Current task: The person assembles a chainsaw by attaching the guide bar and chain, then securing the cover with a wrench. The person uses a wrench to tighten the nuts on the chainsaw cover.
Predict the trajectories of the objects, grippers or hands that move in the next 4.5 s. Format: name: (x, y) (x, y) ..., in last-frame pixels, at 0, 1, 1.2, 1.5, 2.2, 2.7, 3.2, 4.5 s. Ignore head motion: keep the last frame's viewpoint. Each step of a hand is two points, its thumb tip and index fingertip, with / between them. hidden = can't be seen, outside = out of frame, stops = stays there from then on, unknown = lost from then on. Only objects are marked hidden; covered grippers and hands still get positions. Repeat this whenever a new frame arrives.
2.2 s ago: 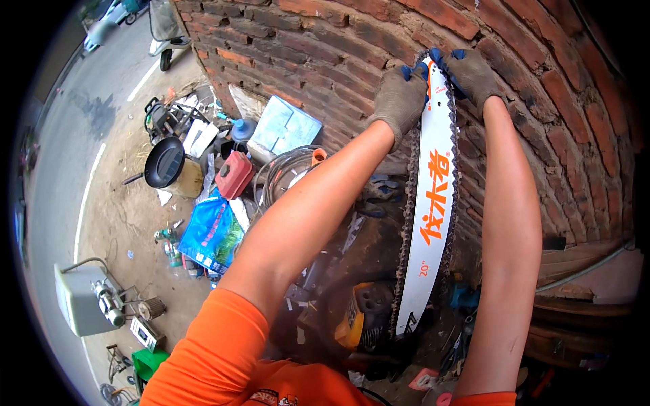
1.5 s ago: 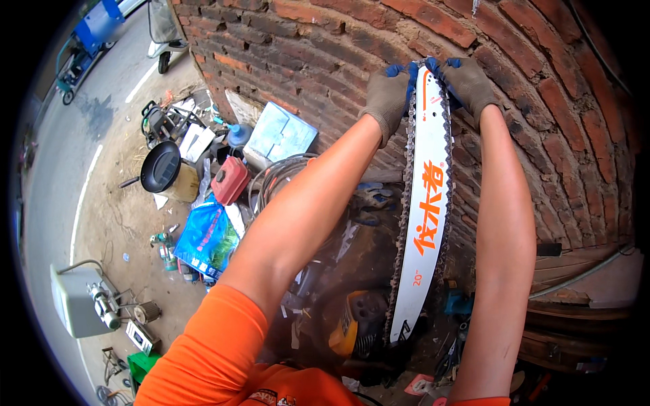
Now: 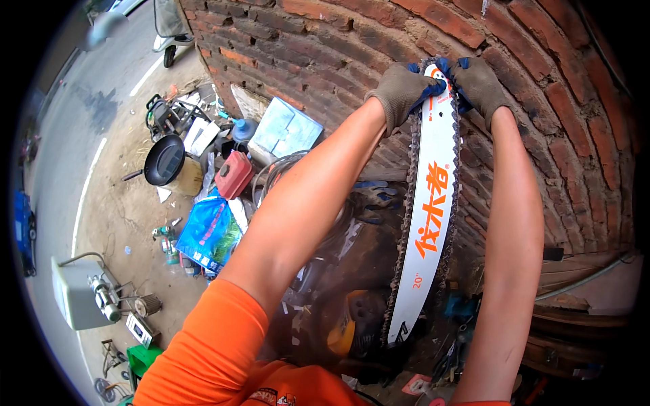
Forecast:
white guide bar with orange lettering: (432, 206) (429, 223) (425, 229) (424, 230) (424, 228) (423, 214) (431, 207) (429, 201)
saw chain loop: (409, 206) (405, 226) (400, 228) (397, 241) (440, 255) (427, 225) (440, 200) (405, 199)
left hand: (441, 83)/(432, 87) (441, 98)/(451, 106) (423, 144)/(436, 146) (414, 207)/(422, 202) (414, 240)/(426, 210) (424, 213)/(426, 204) (435, 219)/(431, 209) (425, 63)/(427, 74)
right hand: (442, 62)/(457, 74) (464, 109)/(454, 111) (457, 172)/(442, 171) (436, 288)/(437, 283) (429, 306)/(425, 306) (442, 266)/(449, 244) (456, 83)/(466, 86) (452, 69)/(456, 82)

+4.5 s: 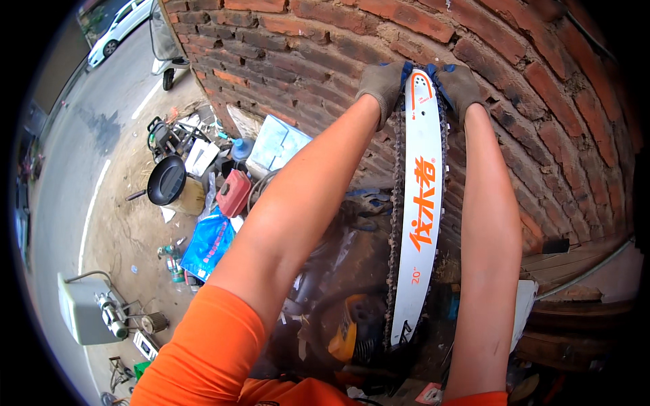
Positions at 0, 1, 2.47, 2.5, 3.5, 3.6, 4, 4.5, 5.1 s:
white guide bar with orange lettering: (421, 203) (422, 196) (399, 194) (399, 194) (437, 212) (443, 210) (445, 213) (437, 206) (438, 207)
saw chain loop: (397, 203) (401, 198) (388, 204) (388, 204) (403, 226) (402, 227) (415, 227) (412, 216) (420, 201)
left hand: (404, 66)/(408, 76) (426, 80)/(427, 87) (414, 63)/(423, 72) (413, 61)/(423, 69) (395, 279)/(393, 266) (393, 280)/(390, 267) (403, 279)/(400, 276) (404, 279)/(407, 268) (438, 222)/(413, 187)
right hand: (431, 68)/(438, 81) (450, 169)/(444, 170) (434, 256)/(429, 237) (440, 250)/(436, 231) (439, 228)/(436, 221) (443, 228)/(440, 218) (445, 226)/(445, 217) (438, 226)/(436, 214) (439, 227)/(434, 211)

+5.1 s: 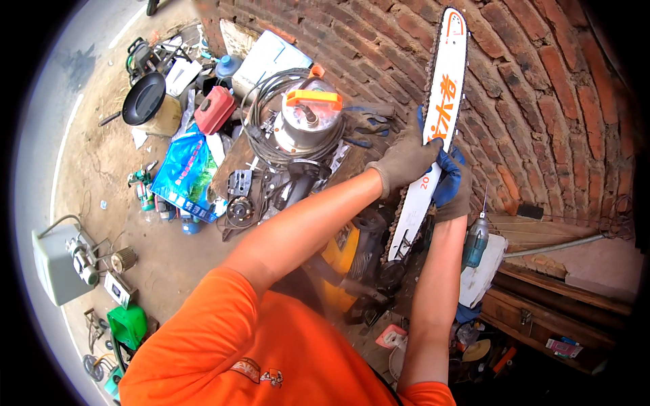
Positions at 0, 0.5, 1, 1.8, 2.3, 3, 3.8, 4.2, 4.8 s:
white guide bar with orange lettering: (439, 132) (437, 127) (438, 126) (429, 135) (425, 128) (433, 141) stops
saw chain loop: (424, 122) (419, 131) (422, 124) (407, 136) (406, 128) (414, 142) stops
left hand: (441, 143)/(418, 109) (448, 98)/(422, 72) (447, 73)/(437, 64) (425, 126)/(438, 126) (416, 139)/(428, 130) (219, 181)/(215, 170) (249, 213)/(224, 184) (238, 198)/(235, 183) (268, 192)/(273, 173)
right hand: (439, 150)/(434, 135) (434, 150)/(430, 136) (436, 147)/(431, 136) (418, 197)/(424, 181) (426, 235)/(441, 221) (400, 320)/(403, 310) (394, 329)/(397, 319) (387, 326)/(389, 315) (351, 333)/(358, 323)

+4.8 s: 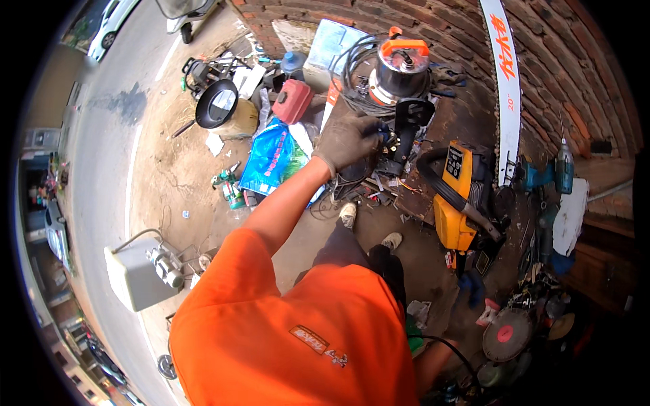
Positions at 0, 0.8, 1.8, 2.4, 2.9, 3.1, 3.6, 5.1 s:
black chainsaw side cover with brake handle: (384, 147) (388, 141) (361, 166) (501, 294) (503, 209) (492, 184) (488, 177) (487, 172)
left hand: (379, 139)/(379, 123) (401, 134)/(399, 116) (318, 199)/(317, 203) (464, 292)/(466, 286) (465, 189)/(469, 178) (421, 143)/(427, 132) (443, 145)/(449, 131) (445, 168)/(469, 151)
right hand: (467, 282)/(472, 272) (455, 287)/(460, 276) (408, 264)/(411, 245) (490, 325)/(476, 279) (502, 252)/(539, 225) (483, 217)/(537, 198) (467, 212)/(523, 187) (468, 206)/(510, 184)

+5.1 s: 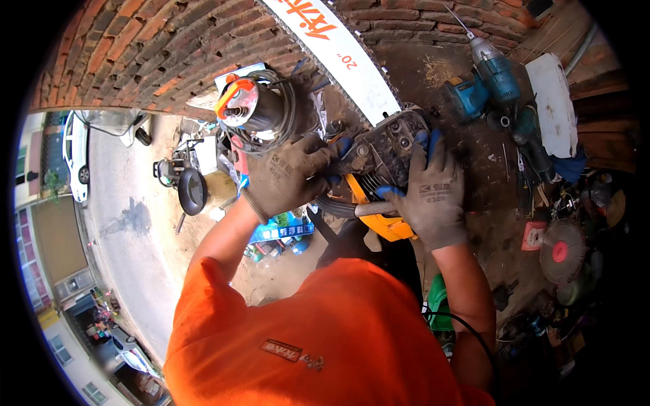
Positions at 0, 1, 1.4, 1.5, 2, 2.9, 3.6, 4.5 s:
white guide bar with orange lettering: (321, 28) (329, 30) (331, 35) (331, 37) (342, 18) (337, 38) (304, 50) (268, 65)
saw chain loop: (303, 44) (316, 45) (321, 50) (321, 51) (336, 26) (322, 55) (311, 39) (260, 66)
black chainsaw side cover with brake handle: (378, 150) (374, 164) (372, 168) (370, 174) (385, 190) (392, 174) (384, 159) (382, 169)
left hand: (322, 182)/(339, 147) (369, 85)/(372, 74) (371, 80)/(374, 81) (369, 80)/(373, 84) (372, 83)/(373, 88) (364, 84)/(373, 88) (322, 82)/(330, 85) (302, 129)/(286, 136)
right hand: (387, 192)/(425, 138) (395, 193)/(417, 114) (384, 182)/(417, 109) (385, 184)/(417, 111) (393, 194)/(433, 115) (392, 204)/(440, 123) (413, 200)/(434, 161) (408, 207)/(411, 193)

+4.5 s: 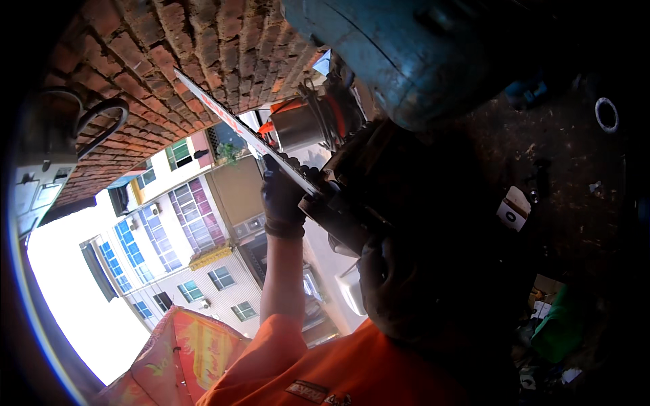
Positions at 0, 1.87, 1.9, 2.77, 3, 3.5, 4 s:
white guide bar with orange lettering: (247, 134) (233, 106) (233, 106) (247, 91) (256, 76) stops
saw chain loop: (250, 130) (234, 120) (234, 120) (246, 108) (255, 96) (253, 90) (257, 94)
black chainsaw side cover with brake handle: (340, 215) (375, 193) (353, 212) (337, 217) stops
left hand: (301, 164)/(303, 165) (376, 227)/(359, 206) (375, 228)/(358, 207) (283, 109)/(294, 92) (291, 85)/(305, 75) (292, 83)/(306, 79) (286, 85)/(298, 76)
right hand: (374, 256)/(379, 243) (447, 240)/(480, 207) (462, 244)/(497, 215) unknown

